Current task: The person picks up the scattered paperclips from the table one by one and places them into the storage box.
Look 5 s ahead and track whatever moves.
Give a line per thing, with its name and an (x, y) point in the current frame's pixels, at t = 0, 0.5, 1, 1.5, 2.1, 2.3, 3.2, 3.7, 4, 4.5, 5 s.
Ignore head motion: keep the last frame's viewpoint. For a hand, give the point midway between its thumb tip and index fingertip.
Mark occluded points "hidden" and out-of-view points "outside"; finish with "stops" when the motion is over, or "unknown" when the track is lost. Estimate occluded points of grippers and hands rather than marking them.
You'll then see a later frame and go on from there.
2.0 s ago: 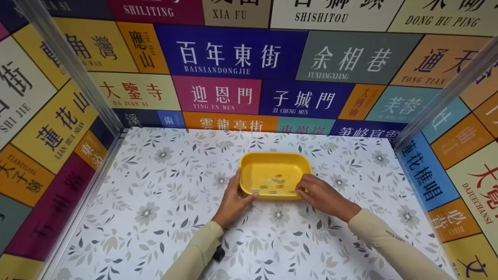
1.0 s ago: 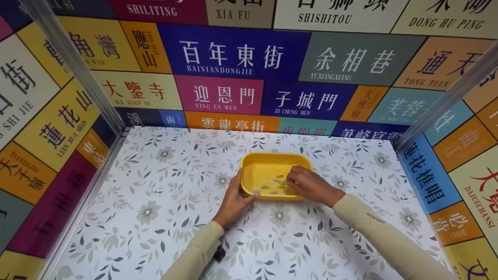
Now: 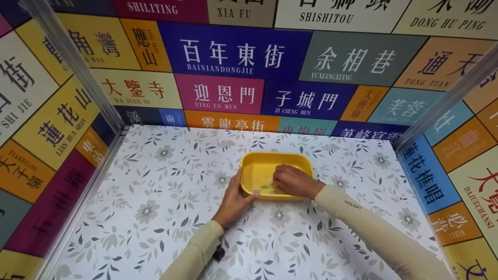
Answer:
right hand: (279, 180) (271, 177) (268, 179) (275, 177) (279, 182) (281, 183) (299, 196) (303, 206) (305, 212) (306, 222) (308, 227)

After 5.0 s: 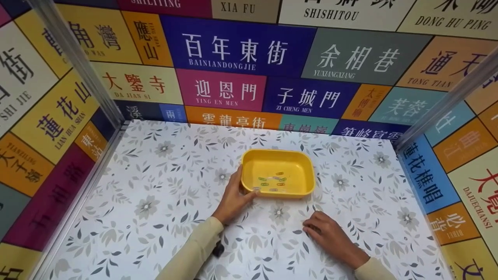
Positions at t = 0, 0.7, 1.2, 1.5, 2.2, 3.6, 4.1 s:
right hand: (307, 224) (308, 226) (309, 226) (309, 226) (311, 225) (313, 216) (311, 210)

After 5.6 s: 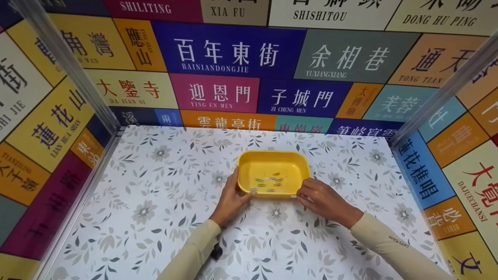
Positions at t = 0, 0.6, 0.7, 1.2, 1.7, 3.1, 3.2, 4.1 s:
pale paperclip: (293, 196) (291, 194) (291, 192) (290, 187) (288, 182) (279, 174) (278, 174) (263, 175)
right hand: (302, 194) (299, 191) (299, 190) (297, 184) (296, 179) (286, 169) (284, 169) (268, 170)

